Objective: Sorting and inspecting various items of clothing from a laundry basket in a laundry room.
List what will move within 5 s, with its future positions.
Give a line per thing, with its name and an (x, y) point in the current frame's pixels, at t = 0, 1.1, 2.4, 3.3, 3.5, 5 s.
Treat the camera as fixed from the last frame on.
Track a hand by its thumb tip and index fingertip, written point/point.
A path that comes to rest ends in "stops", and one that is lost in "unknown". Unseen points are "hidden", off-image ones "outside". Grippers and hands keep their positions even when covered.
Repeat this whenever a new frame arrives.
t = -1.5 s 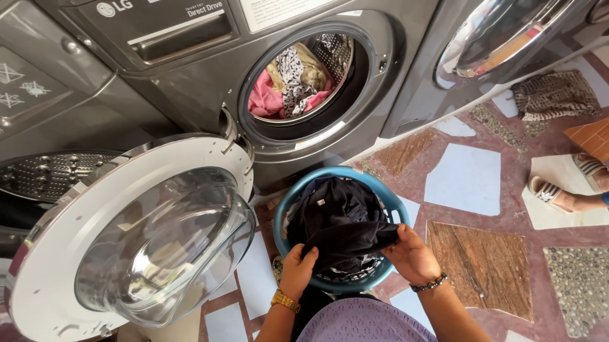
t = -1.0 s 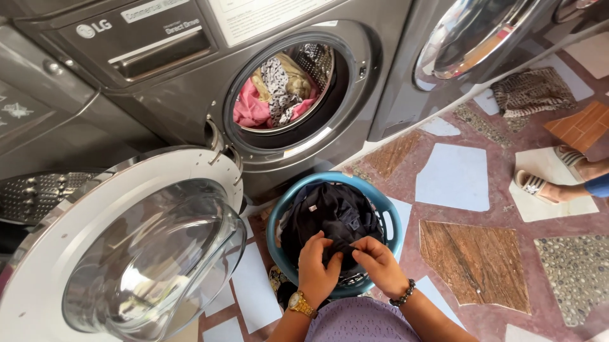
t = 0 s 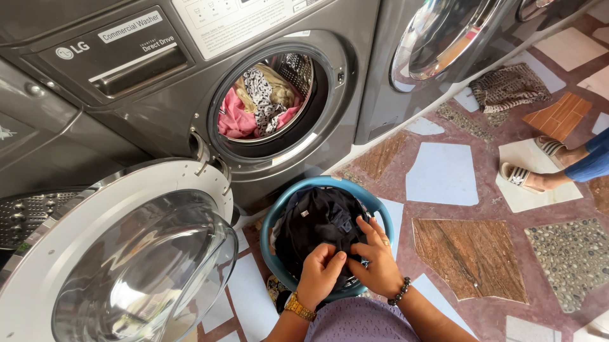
small black garment: (344, 256) (352, 245) (332, 252) (349, 251) (346, 259) (261, 91)
left hand: (343, 254)/(341, 259) (331, 257)/(328, 246) (324, 265)/(327, 261) (323, 269)/(323, 267) (322, 274)/(321, 271) (301, 271)/(304, 273)
right hand: (350, 263)/(351, 253) (390, 242)/(389, 238) (343, 260)/(339, 234) (376, 241)/(375, 234) (372, 252)/(371, 250) (378, 314)/(383, 310)

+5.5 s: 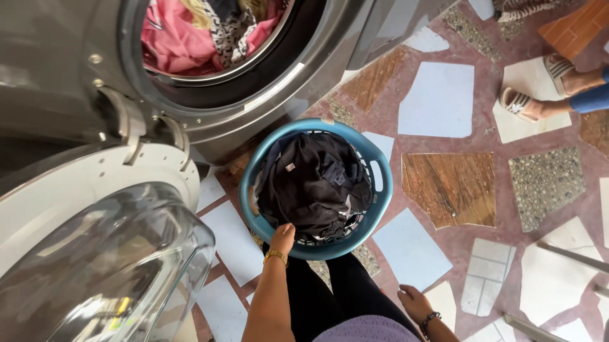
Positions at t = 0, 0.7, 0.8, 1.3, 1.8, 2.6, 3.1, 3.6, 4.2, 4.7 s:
black satin shorts: (309, 185) (309, 185) (309, 185) (308, 192) (287, 247) (430, 330) (415, 277) (396, 272) (378, 276) (377, 260)
left hand: (292, 225)/(292, 223) (268, 205)/(278, 207) (274, 207)/(278, 209) (254, 227)/(259, 231) (224, 280)/(233, 298) (370, 297)/(374, 276) (278, 233)/(279, 211) (246, 226)/(249, 217) (329, 221)/(363, 211) (382, 297)/(368, 261)
right hand: (399, 291)/(400, 286) (403, 302)/(404, 297) (402, 301)/(403, 297) (402, 305)/(403, 299) (358, 283)/(357, 263) (425, 293)/(432, 278) (518, 247)/(511, 244) (516, 233)/(504, 220) (356, 304)/(367, 260) (408, 215)/(387, 210)

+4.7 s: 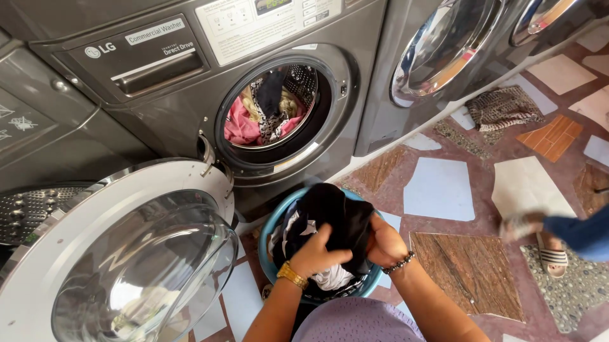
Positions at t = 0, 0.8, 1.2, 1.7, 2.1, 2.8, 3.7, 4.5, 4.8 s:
black satin shorts: (341, 220) (337, 227) (343, 248) (337, 236) (339, 221) (330, 231) (346, 244) (343, 221) (340, 208)
left hand: (346, 249)/(340, 233) (290, 203)/(304, 201) (342, 252)/(340, 236) (312, 223)/(326, 215) (293, 212)/(309, 210) (323, 232)/(318, 219) (354, 244)/(352, 243) (271, 211)/(271, 201) (298, 215)/(296, 206)
right hand: (369, 212)/(355, 209) (383, 214)/(371, 204) (352, 235)/(344, 242) (370, 229)/(374, 214) (391, 214)/(386, 211) (366, 226)/(367, 221) (361, 242)/(348, 215) (408, 232)/(415, 226) (393, 228)/(397, 216)

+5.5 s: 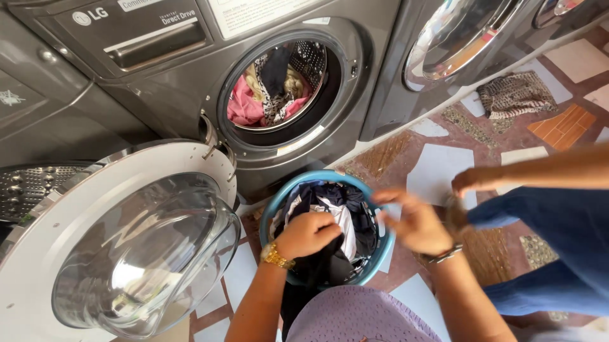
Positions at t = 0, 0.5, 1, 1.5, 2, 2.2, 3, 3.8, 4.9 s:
black satin shorts: (324, 261) (351, 220) (373, 201) (337, 214) (336, 207) (347, 196) (341, 232) (332, 205) (340, 232)
left hand: (338, 231)/(330, 233) (309, 216)/(300, 211) (296, 191)/(298, 185) (271, 185)/(279, 183) (254, 193)/(253, 197) (252, 195)/(249, 198) (326, 204)/(329, 200) (240, 183)/(243, 187) (344, 229)/(339, 215)
right hand: (382, 216)/(377, 199) (434, 176)/(431, 173) (446, 181)/(445, 177) (365, 276)/(375, 262) (421, 193)/(424, 183) (427, 188)/(432, 178) (362, 221)/(359, 207) (414, 198)/(412, 189) (346, 249)/(354, 203)

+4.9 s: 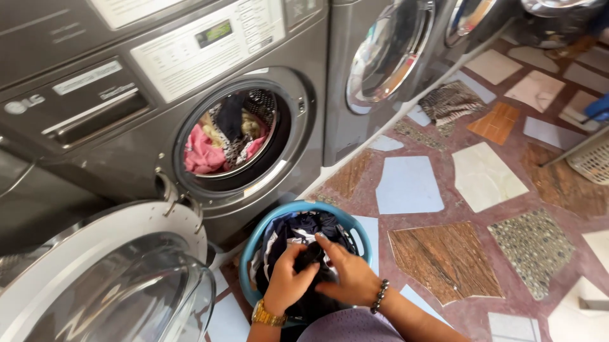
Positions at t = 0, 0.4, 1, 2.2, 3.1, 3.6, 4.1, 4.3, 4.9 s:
black satin shorts: (312, 266) (317, 261) (319, 268) (327, 276) (314, 254) (321, 254) (320, 246) (325, 252) (310, 258)
left hand: (316, 262)/(309, 248) (323, 279)/(311, 242) (310, 272)/(306, 262) (321, 290)/(327, 259) (306, 269)/(304, 243) (325, 271)/(318, 244) (305, 260)/(304, 250) (339, 281)/(333, 255) (305, 261)/(306, 253)
right hand: (321, 282)/(318, 234) (331, 276)/(330, 266) (331, 286)/(324, 252) (326, 292)/(320, 246) (332, 275)/(331, 248) (321, 287)/(320, 248) (342, 263)/(346, 247) (332, 273)/(331, 247) (328, 295)/(324, 263)

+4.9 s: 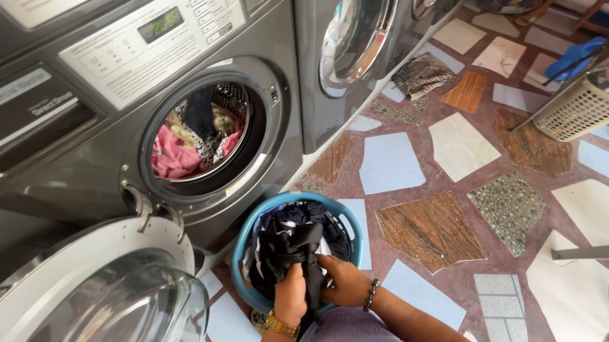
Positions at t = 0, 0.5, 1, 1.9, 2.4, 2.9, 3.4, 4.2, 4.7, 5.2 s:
black satin shorts: (300, 255) (301, 253) (306, 262) (298, 261) (310, 295) (190, 118) stops
navy blue garment: (268, 266) (268, 266) (268, 266) (268, 266) (268, 266) (268, 266) (268, 266) (279, 262) (281, 262) (270, 289)
left hand: (295, 257)/(296, 249) (281, 267)/(281, 261) (297, 268)/(295, 254) (300, 282)/(283, 265) (307, 299)/(304, 295) (202, 200)/(180, 190) (261, 268)/(261, 261) (301, 285)/(294, 281) (287, 277)/(284, 287) (259, 307)/(260, 313)
right hand: (323, 289)/(315, 258) (327, 253)/(322, 241) (319, 270)/(311, 258) (311, 275)/(303, 258) (316, 288)/(319, 285) (258, 164)/(259, 154) (340, 287)/(339, 283) (393, 335)/(394, 329) (388, 322)/(389, 316) (362, 299)/(361, 289)

